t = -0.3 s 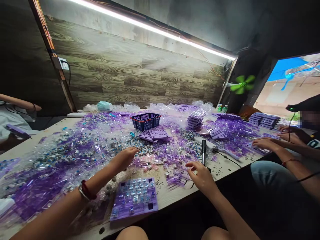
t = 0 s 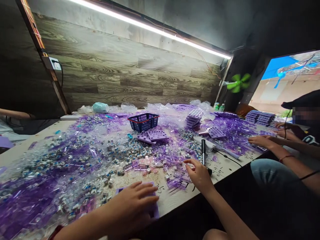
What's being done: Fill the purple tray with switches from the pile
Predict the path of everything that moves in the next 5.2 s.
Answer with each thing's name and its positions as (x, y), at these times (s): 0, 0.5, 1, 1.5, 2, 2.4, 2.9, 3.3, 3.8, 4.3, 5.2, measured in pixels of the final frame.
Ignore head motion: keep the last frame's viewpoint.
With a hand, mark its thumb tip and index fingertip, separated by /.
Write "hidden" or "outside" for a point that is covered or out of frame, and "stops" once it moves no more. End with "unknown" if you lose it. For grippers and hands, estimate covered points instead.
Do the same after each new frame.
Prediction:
small translucent purple switch cap: hidden hidden hidden hidden hidden hidden (119, 170) (121, 173) (130, 179) (120, 189) (119, 192)
left hand: (146, 210)/(160, 196) (147, 219)/(161, 203) (146, 216)/(160, 203) (146, 215)/(161, 204) (144, 214)/(161, 202) (146, 214)/(157, 206) (117, 173)/(124, 172) (114, 176)/(121, 177) (123, 182)/(133, 180) (119, 194)/(124, 195) (116, 194)/(122, 197)
right hand: (187, 165)/(183, 163) (179, 162)/(182, 155) (154, 173)/(158, 161) (151, 171)/(147, 166) (157, 162)/(154, 155) (176, 161)/(171, 157) (174, 158)/(172, 154) (169, 160)/(168, 157) (164, 162)/(164, 158) (142, 177)/(136, 173) (137, 182)/(133, 177)

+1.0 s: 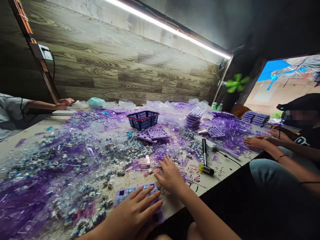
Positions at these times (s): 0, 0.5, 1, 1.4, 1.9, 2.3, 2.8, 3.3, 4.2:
small translucent purple switch cap: hidden hidden hidden hidden (120, 170) (121, 174) (132, 180) (121, 191) (120, 195)
left hand: (150, 221)/(165, 206) (150, 220)/(166, 207) (148, 219)/(166, 205) (151, 218)/(162, 209) (117, 174)/(124, 173) (114, 177)/(121, 177) (124, 184)/(134, 181) (120, 196)/(126, 198) (117, 197)/(123, 200)
right hand: (156, 174)/(159, 161) (153, 171)/(149, 166) (159, 162)/(156, 155) (177, 161)/(173, 156) (177, 157)/(174, 154) (173, 160)/(171, 156) (168, 163)/(167, 158) (145, 178)/(139, 175) (140, 183)/(135, 179)

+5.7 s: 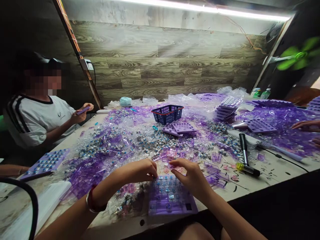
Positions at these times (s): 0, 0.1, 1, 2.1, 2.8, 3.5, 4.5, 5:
right hand: (173, 169)/(169, 165) (173, 169)/(169, 165) (173, 168)/(169, 164) (170, 174)/(166, 169) (172, 176)/(168, 172) (170, 175)/(165, 171) (160, 179)/(152, 180) (163, 182)/(152, 186)

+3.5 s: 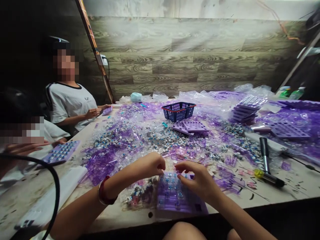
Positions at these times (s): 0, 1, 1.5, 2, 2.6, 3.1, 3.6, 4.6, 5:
left hand: (161, 172)/(165, 173) (160, 173)/(161, 175) (162, 173)/(161, 176) (160, 171)/(162, 177) (159, 174)/(158, 178) (159, 173)/(164, 173) (160, 173)/(162, 175) stops
right hand: (180, 172)/(175, 167) (169, 175)/(162, 175) (172, 178)/(161, 180) (173, 176)/(161, 177) (174, 174)/(161, 177) (181, 177)/(161, 172) (176, 172)/(163, 171) (171, 171)/(161, 176) (179, 174)/(166, 177)

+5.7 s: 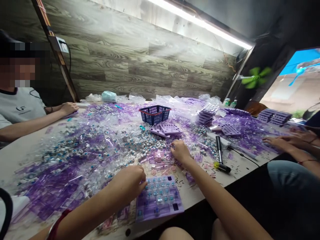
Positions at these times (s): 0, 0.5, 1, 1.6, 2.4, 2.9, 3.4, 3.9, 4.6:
small translucent pink switch cap: hidden hidden hidden (169, 151) (180, 153) (173, 175) (169, 173) (170, 173) (170, 176)
left hand: (144, 183)/(143, 187) (146, 186)/(143, 190) (144, 187)/(143, 190) (145, 189)/(143, 191) (171, 149)/(170, 151) (171, 148)/(170, 149) (169, 169)/(172, 165) (169, 170)/(171, 165) (168, 166)/(166, 163)
right hand: (172, 146)/(172, 145) (169, 147)/(170, 146) (171, 150)/(169, 149) (171, 152)/(167, 151) (182, 155)/(181, 154) (175, 175)/(175, 177) (170, 177)/(166, 179) (173, 177)/(169, 179) (173, 175)/(171, 179)

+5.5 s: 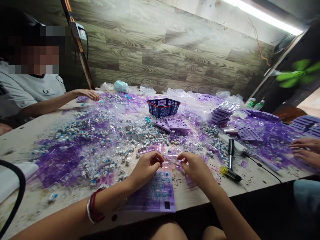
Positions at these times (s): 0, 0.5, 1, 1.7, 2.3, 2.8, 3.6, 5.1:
small translucent pink switch cap: (178, 161) (178, 162) (176, 165) (169, 167) (169, 172) (168, 172) (168, 172) (167, 175)
left hand: (160, 164)/(164, 163) (159, 166)/(164, 164) (161, 166)/(167, 164) (169, 168)/(169, 166) (166, 171)/(168, 171) (166, 172)/(167, 173) (166, 171)/(167, 174) (165, 173)/(166, 176)
right hand: (182, 163)/(175, 161) (181, 165)/(177, 163) (179, 168)/(176, 165) (170, 169)/(168, 167) (173, 174)/(170, 173) (172, 174)/(169, 174) (181, 178)/(167, 179) (173, 177)/(174, 182)

